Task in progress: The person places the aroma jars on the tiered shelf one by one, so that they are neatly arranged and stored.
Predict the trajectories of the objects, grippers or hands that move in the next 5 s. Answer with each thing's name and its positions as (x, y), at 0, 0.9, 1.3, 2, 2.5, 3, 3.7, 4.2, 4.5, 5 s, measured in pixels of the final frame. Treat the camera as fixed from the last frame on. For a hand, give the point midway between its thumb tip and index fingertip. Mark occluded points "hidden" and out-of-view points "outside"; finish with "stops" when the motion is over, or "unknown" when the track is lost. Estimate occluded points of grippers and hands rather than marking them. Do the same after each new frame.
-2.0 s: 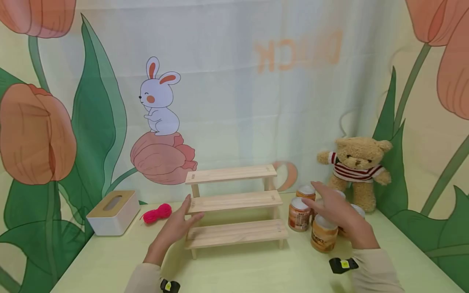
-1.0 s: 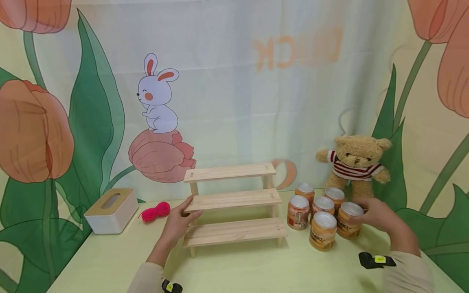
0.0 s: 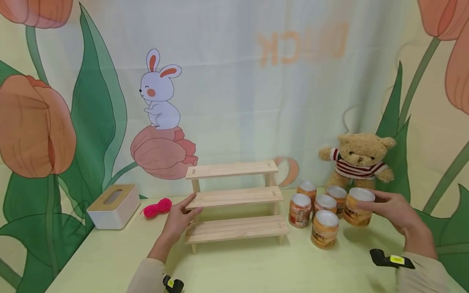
orange aroma can: (358, 207) (307, 195) (282, 194) (250, 181) (232, 169) (224, 162) (216, 158) stops
right hand: (350, 192) (298, 182) (276, 182) (245, 169) (230, 159) (222, 152) (217, 149) (216, 150) (226, 155) (246, 165)

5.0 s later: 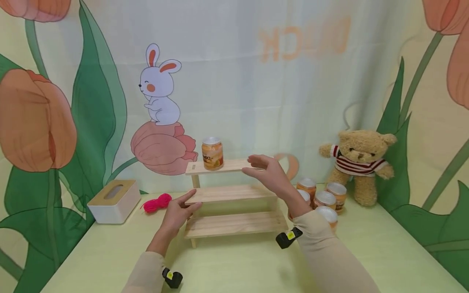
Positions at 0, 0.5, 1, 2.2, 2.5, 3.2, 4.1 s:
orange aroma can: (336, 195) (336, 195) (336, 195) (336, 195) (336, 196) (340, 198) (351, 190)
right hand: (245, 161) (278, 171) (307, 174) (333, 189) (330, 189) (332, 192) (339, 184)

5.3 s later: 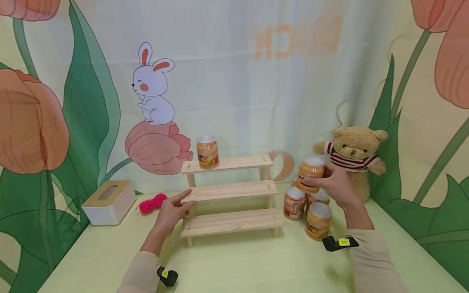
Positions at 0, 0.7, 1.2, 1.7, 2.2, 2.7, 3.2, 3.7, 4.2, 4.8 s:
orange aroma can: (311, 175) (278, 181) (263, 176) (250, 163) (246, 156) (245, 151) stops
right hand: (301, 171) (272, 177) (257, 171) (245, 160) (241, 154) (241, 148) (245, 145) (256, 147) (273, 162) (295, 168)

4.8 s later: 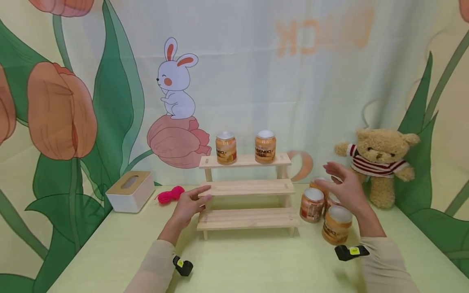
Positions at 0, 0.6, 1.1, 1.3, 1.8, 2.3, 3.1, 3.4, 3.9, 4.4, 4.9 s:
orange aroma can: (340, 201) (340, 201) (340, 201) (340, 201) (339, 202) (346, 197) (333, 184) (316, 183) (278, 189) (246, 185) (233, 178)
right hand: (314, 168) (328, 180) (328, 187) (330, 188) (331, 192) (338, 184) (324, 173) (307, 171) (272, 177) (241, 173) (229, 168)

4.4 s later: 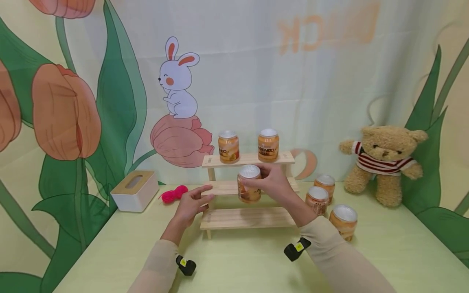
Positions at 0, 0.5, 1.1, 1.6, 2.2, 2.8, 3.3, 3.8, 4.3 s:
orange aroma can: (249, 184) (236, 178) (232, 175) stops
right hand: (243, 172) (232, 167) (228, 165) (231, 163) (259, 170) (290, 178) (313, 183) (325, 193) (329, 204)

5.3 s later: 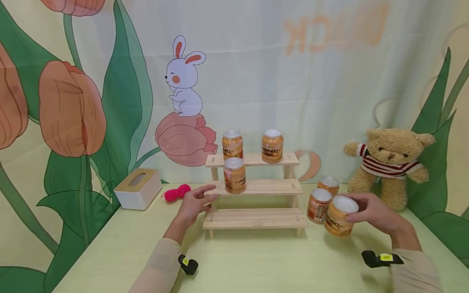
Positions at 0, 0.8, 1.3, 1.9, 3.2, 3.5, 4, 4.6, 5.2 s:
orange aroma can: (341, 216) (306, 199) (289, 186) (279, 177) (274, 174) stops
right hand: (331, 201) (297, 187) (281, 175) (271, 167) (267, 164) (266, 164) (279, 161) (299, 168) (311, 177)

